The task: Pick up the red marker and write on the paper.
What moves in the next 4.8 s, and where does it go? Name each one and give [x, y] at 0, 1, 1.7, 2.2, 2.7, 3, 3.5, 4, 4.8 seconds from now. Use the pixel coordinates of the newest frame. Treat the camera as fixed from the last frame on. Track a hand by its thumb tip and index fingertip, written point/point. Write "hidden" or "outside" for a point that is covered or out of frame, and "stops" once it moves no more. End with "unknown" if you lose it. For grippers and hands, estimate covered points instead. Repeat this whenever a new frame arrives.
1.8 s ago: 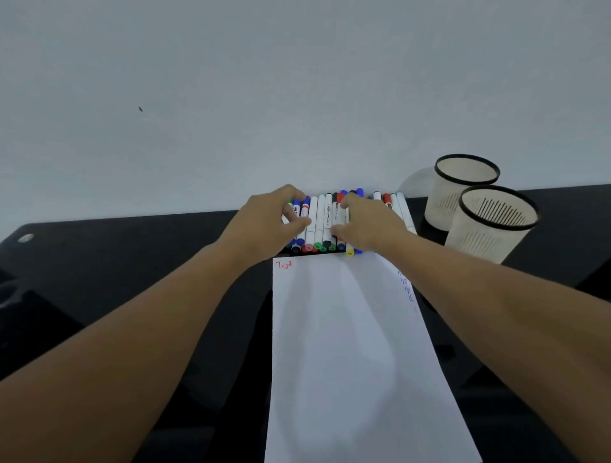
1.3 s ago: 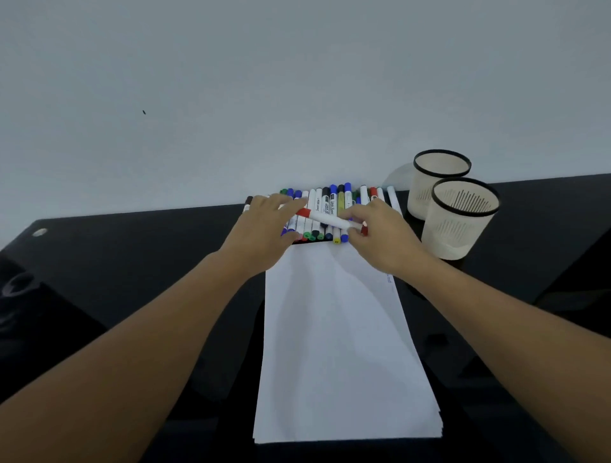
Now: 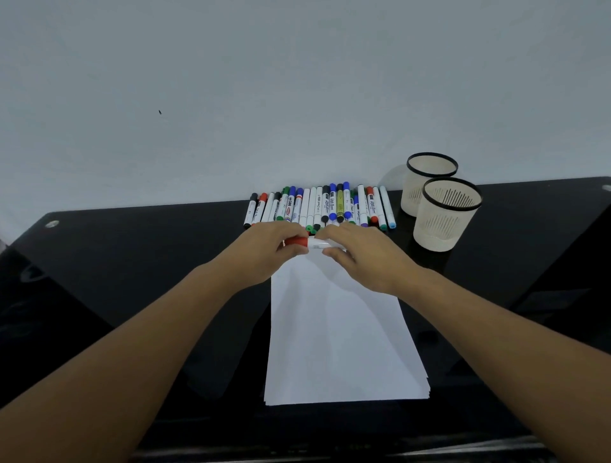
red marker with white barrel: [320, 244] [323, 250] [330, 264] [325, 262] [322, 264] [318, 260] [324, 250] [329, 249] [315, 270]
red marker cap: [297, 242] [332, 221] [307, 264] [305, 261] [304, 263] [301, 258] [282, 247] [270, 257] [267, 265]
left hand: [305, 247]/[308, 242] [323, 259]/[315, 247] [309, 268]/[316, 259] [309, 264]/[314, 259] [305, 267]/[311, 265] [300, 259]/[306, 259] [280, 252]/[284, 249] [274, 262]/[276, 254] [272, 267]/[273, 255]
right hand: [324, 247]/[315, 235] [322, 240]/[324, 244] [320, 269]/[315, 261] [321, 263]/[317, 256] [320, 266]/[314, 255] [321, 261]/[315, 250] [325, 255]/[321, 238] [332, 254]/[327, 233] [323, 272]/[309, 252]

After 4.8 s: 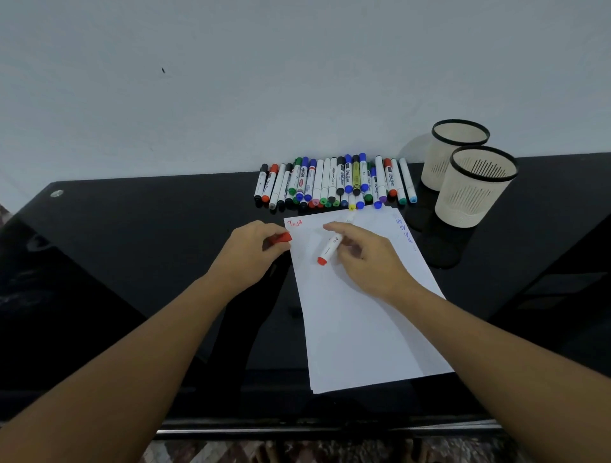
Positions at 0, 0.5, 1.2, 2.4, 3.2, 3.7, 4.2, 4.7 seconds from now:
red marker with white barrel: [334, 242] [359, 247] [332, 219] [328, 227] [329, 227] [338, 217] [333, 228] [333, 228]
red marker cap: [282, 238] [274, 247] [280, 248] stops
stack of white paper sheets: [368, 291] [386, 292] [397, 295] stops
left hand: [286, 240]/[287, 228] [279, 249]/[285, 221] stops
right hand: [341, 247]/[325, 225] [360, 254]/[346, 243] [310, 219]/[315, 226] [305, 229]/[312, 238] [309, 229]/[315, 240] [320, 214]/[320, 229] [314, 231]/[318, 237] [313, 232]/[319, 234]

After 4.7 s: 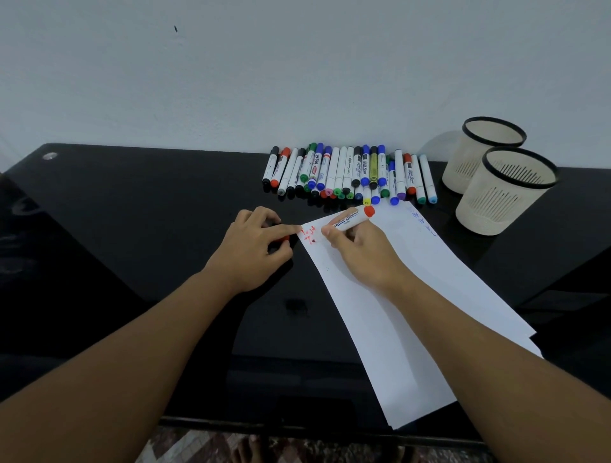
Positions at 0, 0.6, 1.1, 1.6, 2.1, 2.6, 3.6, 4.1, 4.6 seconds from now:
red marker with white barrel: [347, 221] [347, 222] [351, 219] [350, 221] [353, 220] [361, 215] [343, 209] [357, 217] [357, 218]
red marker cap: [285, 239] [284, 239] [284, 239] [285, 239] [285, 238] [283, 237] [284, 208] [290, 200] [291, 193]
left hand: [287, 240]/[298, 226] [286, 239]/[298, 226] [286, 239]/[298, 227] [286, 239]/[298, 226] [287, 239]/[298, 226] [288, 239]/[299, 219] [286, 216]/[289, 195] [297, 209]/[290, 195] [296, 195]/[286, 181]
right hand: [325, 223]/[330, 226] [326, 223]/[329, 225] [329, 220]/[333, 226] [328, 222]/[333, 226] [331, 220]/[336, 230] [339, 210]/[337, 213] [331, 214]/[337, 186] [354, 221]/[346, 201] [353, 220]/[344, 202]

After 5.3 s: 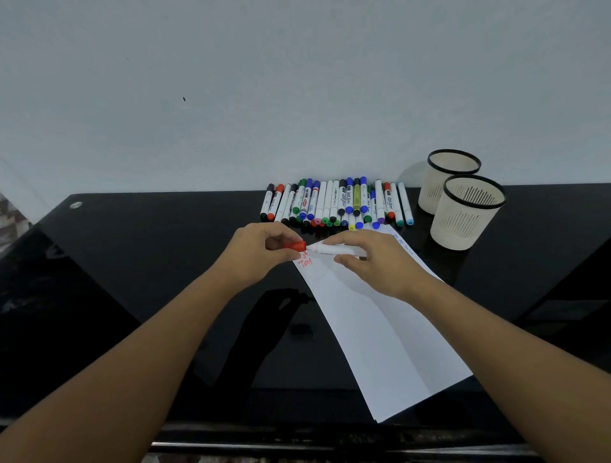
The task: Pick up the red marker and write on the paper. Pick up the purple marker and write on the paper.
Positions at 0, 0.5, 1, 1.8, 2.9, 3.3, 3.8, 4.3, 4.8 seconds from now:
red marker with white barrel: [337, 250] [345, 250] [372, 235] [520, 150] [489, 210] stops
red marker cap: [296, 246] [318, 249] [349, 229] [548, 121] [504, 199] stops
white marker with purple end: [380, 201] [380, 201] [380, 201] [380, 201] [380, 201] [380, 201] [387, 201] [356, 226] [339, 242]
white marker cap: hidden hidden hidden hidden hidden hidden [393, 187] [322, 226] [306, 242]
left hand: [299, 255]/[304, 242] [319, 255]/[324, 246] [343, 236]/[350, 228] [343, 282]/[331, 256] [341, 275]/[329, 242] [325, 268]/[314, 247] [321, 258]/[311, 237] [321, 230]/[324, 217] [310, 247]/[314, 236]
right hand: [336, 255]/[323, 241] [341, 256]/[333, 246] [361, 240]/[353, 233] [483, 157]/[488, 151] [459, 169]/[469, 143] [378, 218]/[371, 205] [385, 203]/[384, 198] [400, 218]/[396, 223] [364, 246]/[363, 229]

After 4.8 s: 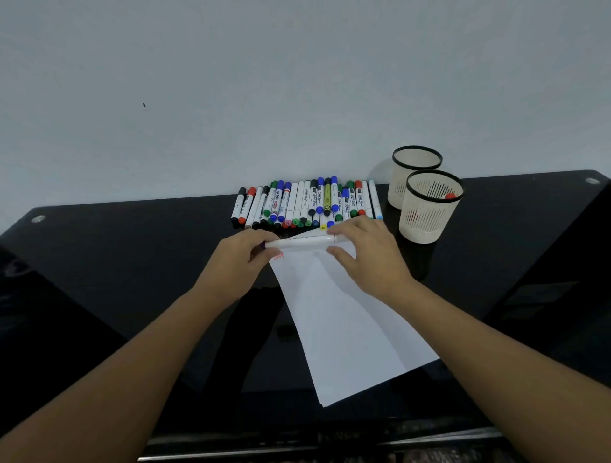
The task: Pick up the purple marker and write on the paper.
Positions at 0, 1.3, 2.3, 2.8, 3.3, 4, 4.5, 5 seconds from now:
white marker with purple end: [308, 242] [310, 240] [324, 232] [334, 227] [303, 253] [335, 232] [319, 245] [317, 244]
white marker cap: [273, 244] [272, 249] [269, 250] [283, 254] [258, 270] stops
left hand: [276, 250]/[280, 238] [277, 255]/[280, 244] [278, 251]/[280, 250] [291, 258]/[290, 254] [257, 272]/[265, 255] [273, 275]/[273, 261] [276, 277]/[271, 256] [280, 277]/[271, 258]
right hand: [331, 246]/[330, 229] [324, 231]/[369, 205] [321, 236]/[318, 228] [335, 217]/[334, 218] [320, 240]/[305, 229] [315, 232]/[310, 230] [291, 252]/[290, 248] [291, 253]/[290, 254]

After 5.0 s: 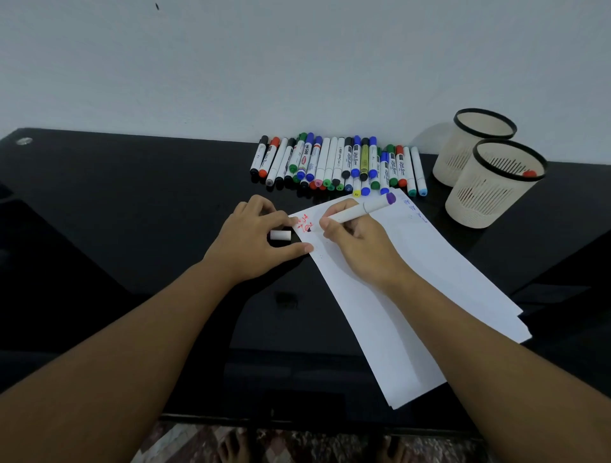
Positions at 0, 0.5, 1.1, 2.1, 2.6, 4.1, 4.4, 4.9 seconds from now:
white marker with purple end: [355, 212] [352, 212] [352, 212] [355, 217] [355, 218] [359, 215] [365, 224] [353, 224]
white marker cap: [280, 235] [280, 235] [280, 235] [280, 235] [280, 235] [280, 235] [280, 235] [273, 213]
left hand: [307, 245]/[295, 222] [308, 246]/[295, 223] [307, 248]/[294, 222] [308, 249]/[294, 222] [308, 249]/[295, 221] [309, 249]/[294, 222] [305, 252]/[295, 211] [280, 219]/[280, 213]
right hand: [324, 218]/[322, 219] [321, 220]/[320, 221] [323, 219]/[321, 219] [325, 223]/[323, 224] [324, 224]/[322, 226] [329, 221]/[327, 221] [340, 213]/[332, 203] [350, 190]/[333, 172]

